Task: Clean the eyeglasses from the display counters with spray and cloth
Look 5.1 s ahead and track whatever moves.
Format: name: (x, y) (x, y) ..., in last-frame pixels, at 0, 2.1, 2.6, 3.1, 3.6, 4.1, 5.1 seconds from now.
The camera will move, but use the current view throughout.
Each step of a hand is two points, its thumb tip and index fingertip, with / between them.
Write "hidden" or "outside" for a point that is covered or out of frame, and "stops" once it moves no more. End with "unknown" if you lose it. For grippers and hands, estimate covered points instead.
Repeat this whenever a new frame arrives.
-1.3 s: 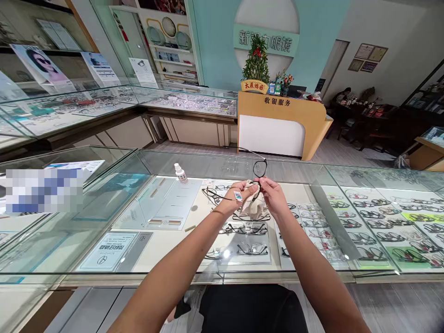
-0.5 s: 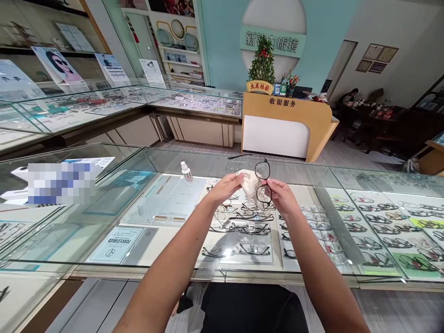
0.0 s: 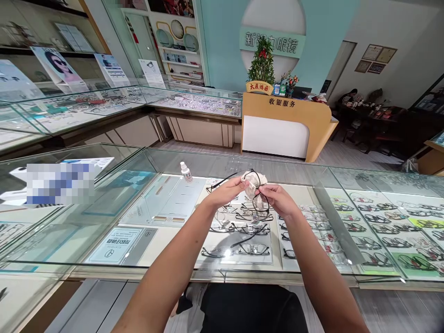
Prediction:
black-framed eyeglasses: (257, 191) (261, 188) (274, 179) (274, 176) (278, 171) (276, 172) (282, 205)
cream cleaning cloth: (252, 185) (251, 184) (212, 177) (181, 206) (159, 227) stops
left hand: (250, 182)/(255, 187) (251, 177)/(253, 179) (201, 164)/(205, 166) unknown
right hand: (259, 188)/(255, 194) (264, 184)/(261, 192) (279, 176)/(277, 185) (276, 175)/(273, 175) (280, 172)/(276, 172) (279, 171)/(274, 170) (366, 205)/(339, 182)

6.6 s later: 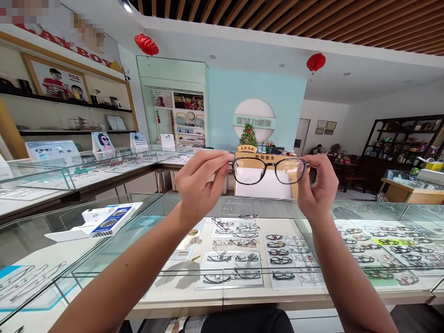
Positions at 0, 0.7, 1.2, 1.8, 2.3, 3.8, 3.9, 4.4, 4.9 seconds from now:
black-framed eyeglasses: (269, 169) (256, 159) (234, 165) (250, 168) (245, 161) (245, 201) (244, 202) (242, 184) (246, 180)
left hand: (228, 164)/(231, 160) (215, 161)/(216, 156) (201, 169)/(202, 163) (211, 172)/(214, 166) (218, 166)/(218, 167) (232, 201)/(232, 201) (231, 202)/(231, 202) (227, 183)/(228, 180) (230, 180)/(231, 178)
right hand: (303, 167)/(297, 163) (288, 165)/(288, 158) (267, 173)/(265, 171) (264, 170)/(266, 169) (275, 167)/(271, 167) (258, 197)/(256, 199) (257, 198)/(256, 200) (257, 181)/(254, 180) (261, 177)/(258, 179)

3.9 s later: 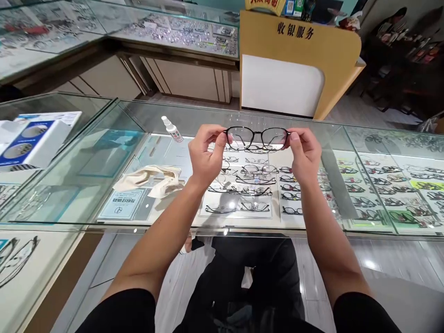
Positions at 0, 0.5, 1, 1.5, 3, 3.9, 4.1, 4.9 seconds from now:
black-framed eyeglasses: (257, 138) (260, 79) (293, 47) (276, 93) (258, 141) (261, 162) (261, 166) (257, 149)
left hand: (226, 136)/(226, 133) (198, 66)/(202, 57) (191, 33)/(193, 8) (213, 92)/(216, 80) (238, 135)/(237, 134) (248, 151)/(247, 150) (248, 155)/(249, 153) (256, 154)/(253, 151)
right hand: (293, 134)/(284, 134) (344, 70)/(319, 67) (399, 34)/(346, 58) (329, 86)/(309, 85) (285, 135)/(277, 134) (270, 151)/(266, 152) (264, 160)/(263, 163) (259, 150)/(258, 156)

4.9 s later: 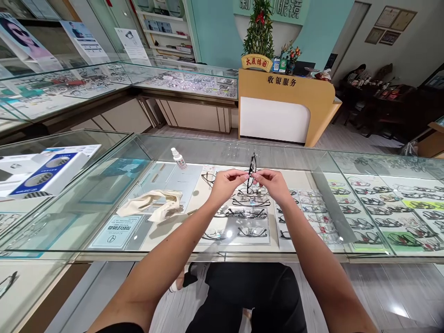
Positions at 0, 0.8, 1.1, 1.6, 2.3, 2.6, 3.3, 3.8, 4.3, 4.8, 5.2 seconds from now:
black-framed eyeglasses: (252, 173) hidden hidden hidden (251, 158) (248, 168) (247, 168) (248, 171) (252, 175) (236, 164) (231, 161)
left hand: (251, 177)/(249, 174) (254, 179)/(255, 180) (253, 180)/(254, 181) (254, 173)/(254, 172) (250, 160)/(248, 161) (248, 171)/(245, 171) (247, 172)/(244, 174) (247, 175)/(244, 177) (252, 178)/(250, 180) (238, 165)/(236, 165) (233, 162)/(232, 162)
right hand: (253, 174)/(253, 179) (298, 155)/(290, 173) (296, 155)/(287, 171) (288, 156)/(285, 171) (277, 160)/(279, 175) (255, 175)/(254, 175) (269, 167)/(267, 168) (274, 165)/(276, 165) (263, 174)/(263, 167) (266, 174)/(270, 170) (264, 170)/(271, 166)

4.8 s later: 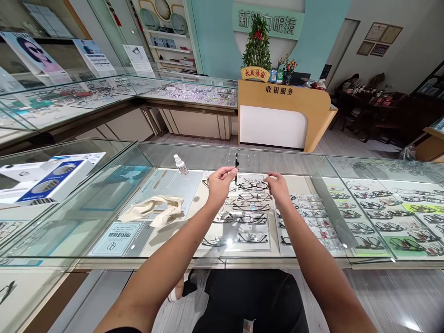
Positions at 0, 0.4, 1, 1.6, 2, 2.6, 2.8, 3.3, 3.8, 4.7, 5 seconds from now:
black-framed eyeglasses: (237, 169) (232, 166) (253, 175) (258, 172) (260, 171) (259, 171) (260, 171) (258, 176) (255, 178) (256, 176) (259, 175)
small white spray bottle: (181, 166) (181, 166) (181, 166) (181, 166) (178, 163) (186, 161) (199, 166) (219, 175) (224, 176) (238, 183) (238, 182)
left hand: (238, 170)/(236, 170) (233, 167)/(232, 167) (253, 182)/(252, 182) (177, 157)/(167, 151) (181, 160)/(162, 157) (189, 155)/(189, 156) (185, 149)/(202, 167) (210, 156)/(221, 180) (217, 163)/(228, 183) (246, 179)/(240, 190) (244, 178)/(241, 186)
right hand: (265, 179)/(269, 175) (263, 175)/(269, 171) (247, 185)/(246, 180) (251, 182)/(251, 174) (252, 181)/(252, 174) (255, 179)/(251, 175) (258, 177)/(252, 178) (259, 177)/(249, 181) (257, 179)/(247, 185) (260, 176)/(247, 182) (263, 174)/(250, 178)

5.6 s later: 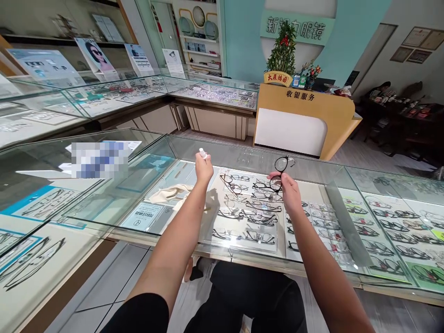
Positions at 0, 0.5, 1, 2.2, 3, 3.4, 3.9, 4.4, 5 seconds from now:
black-framed eyeglasses: (279, 174) (281, 172) (281, 173) (277, 175) (284, 173) (294, 167) (297, 166) (293, 168) (287, 173)
cream cleaning cloth: (171, 195) (171, 195) (171, 195) (180, 205) (226, 198) (271, 181) (283, 182) (262, 174) (267, 182)
left hand: (208, 157)/(206, 155) (212, 158)/(209, 156) (199, 180)/(199, 179) (184, 192)/(174, 195) (225, 180)/(228, 165) (263, 166)/(264, 162) (282, 161)/(277, 162) (266, 166)/(266, 162) (275, 186)/(273, 173)
right hand: (283, 173)/(270, 177) (285, 173)/(272, 175) (286, 173)/(273, 175) (281, 176)/(268, 178) (288, 173)/(275, 175) (299, 168)/(286, 169) (301, 166)/(288, 168) (298, 168)/(285, 170) (294, 172)/(280, 177)

